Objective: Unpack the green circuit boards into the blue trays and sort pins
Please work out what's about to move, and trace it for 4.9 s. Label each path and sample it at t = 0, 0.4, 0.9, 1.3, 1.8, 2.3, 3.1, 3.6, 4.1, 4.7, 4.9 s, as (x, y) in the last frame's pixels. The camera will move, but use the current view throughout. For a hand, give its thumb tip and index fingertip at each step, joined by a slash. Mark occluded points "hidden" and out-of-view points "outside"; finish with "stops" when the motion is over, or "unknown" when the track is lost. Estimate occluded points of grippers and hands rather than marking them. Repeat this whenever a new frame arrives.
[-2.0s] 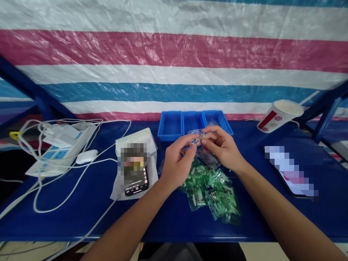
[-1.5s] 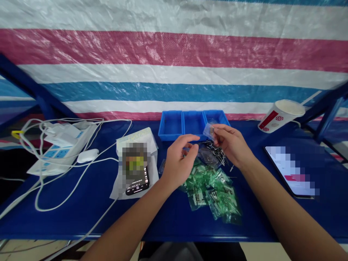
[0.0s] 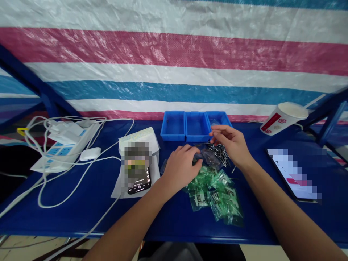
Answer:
small clear plastic bag: hidden hidden hidden hidden hidden hidden (198, 146) (201, 138) (201, 139) stops
left hand: (200, 160)/(200, 155) (199, 158)/(199, 154) (196, 156)/(196, 153) (194, 155)/(196, 154) (195, 155)/(196, 152) (194, 154)/(194, 152) (194, 142)/(193, 136) (199, 143)/(197, 154) stops
right hand: (213, 133)/(211, 130) (211, 134)/(209, 132) (201, 154)/(195, 152) (200, 155)/(195, 151) (200, 154)/(193, 150) (201, 154)/(191, 151) (200, 147)/(200, 151) (202, 144)/(204, 152) stops

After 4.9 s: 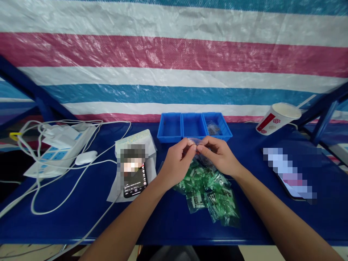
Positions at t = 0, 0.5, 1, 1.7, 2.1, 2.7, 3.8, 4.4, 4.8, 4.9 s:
small clear plastic bag: (196, 143) (196, 145) (197, 147) (197, 150) (198, 152) (199, 154) hidden hidden hidden hidden
thin metal pin: hidden hidden hidden hidden hidden hidden (206, 148) (199, 146) stops
left hand: (195, 147)/(193, 155) (195, 147)/(194, 154) (194, 146)/(197, 147) (192, 143)/(191, 154) (194, 145)/(192, 154) (197, 146)/(195, 157) (188, 143)/(190, 149) (189, 142)/(194, 153) (193, 145)/(192, 153) (194, 145)/(193, 152)
right hand: (197, 147)/(200, 154) (197, 148)/(201, 153) (204, 138)/(201, 154) (199, 144)/(204, 155) (199, 145)/(204, 154) (199, 148)/(204, 157) (206, 149)/(206, 152) (205, 144)/(203, 143) (202, 141)/(200, 144) (202, 141)/(201, 145)

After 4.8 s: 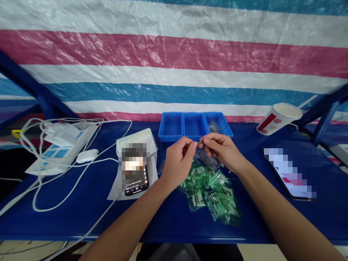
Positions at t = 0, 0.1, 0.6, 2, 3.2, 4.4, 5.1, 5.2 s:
thin metal pin: (198, 143) (199, 143) hidden (168, 123) stops
small clear plastic bag: hidden hidden hidden hidden (197, 138) (214, 126) stops
left hand: (195, 144)/(193, 152) (196, 144)/(194, 151) (207, 162)/(198, 169) (194, 150)/(195, 150) (197, 144)/(196, 152) (193, 142)/(187, 155) (165, 164)/(161, 167) (161, 163)/(157, 165)
right hand: (204, 140)/(201, 143) (203, 141)/(202, 144) (223, 131)/(223, 131) (200, 157)/(196, 154) (203, 140)/(205, 147) (215, 125)/(211, 132) (203, 137)/(201, 140) (203, 137)/(201, 141)

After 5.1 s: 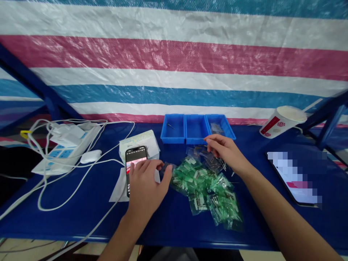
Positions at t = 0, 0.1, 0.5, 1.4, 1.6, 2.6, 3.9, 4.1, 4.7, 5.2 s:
small clear plastic bag: hidden hidden hidden hidden hidden hidden (200, 153) (203, 154) (217, 128) (217, 128)
left hand: (167, 166)/(163, 169) (164, 165)/(160, 167) (180, 195)/(182, 190) (201, 162)/(203, 163) (191, 152)/(189, 154) (201, 165)/(202, 163) (200, 159)/(198, 167) (201, 160)/(199, 169) (191, 151)/(188, 162) (174, 160)/(171, 165)
right hand: (206, 139)/(204, 142) (206, 140)/(204, 143) (197, 163)/(197, 160) (198, 158)/(190, 152) (196, 154)/(189, 150) (198, 151)/(191, 147) (199, 155)/(202, 160) (201, 157)/(207, 164) (223, 126)/(219, 129) (212, 135)/(211, 138)

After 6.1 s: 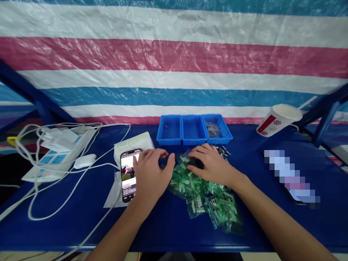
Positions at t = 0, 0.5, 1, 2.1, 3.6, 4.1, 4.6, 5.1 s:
small clear plastic bag: hidden hidden hidden hidden (193, 151) (192, 148) (193, 149) (199, 140)
left hand: (171, 155)/(168, 158) (188, 159)/(190, 157) (199, 170)/(197, 159) (184, 164)/(191, 154) (191, 156)/(187, 168) (190, 156)/(185, 167) (189, 155)/(188, 165) (181, 147)/(185, 154)
right hand: (188, 167)/(188, 159) (213, 152)/(201, 152) (216, 152)/(213, 152) (199, 167)/(192, 156) (193, 154)/(199, 165) (194, 154)/(199, 166) (194, 155)/(198, 166) (204, 142)/(204, 143)

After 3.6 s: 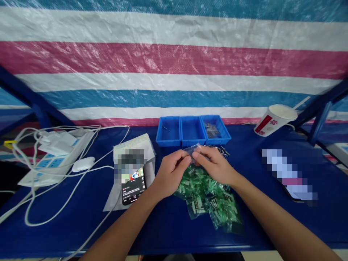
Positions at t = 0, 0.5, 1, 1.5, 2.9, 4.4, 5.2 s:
small clear plastic bag: (192, 151) (192, 148) (192, 149) (198, 141) (212, 129) (212, 129) hidden
small clear plastic bag: hidden hidden hidden hidden hidden (190, 149) (235, 119)
left hand: (190, 157)/(186, 168) (189, 156)/(185, 167) (189, 155)/(188, 165) (180, 148)/(185, 155) (179, 161)/(185, 157) (187, 154)/(187, 160) (187, 155)/(190, 159)
right hand: (193, 154)/(198, 165) (194, 154)/(199, 166) (194, 155)/(198, 166) (203, 142)/(203, 144) (193, 158)/(193, 159) (189, 160)/(193, 165) (238, 121)/(237, 131)

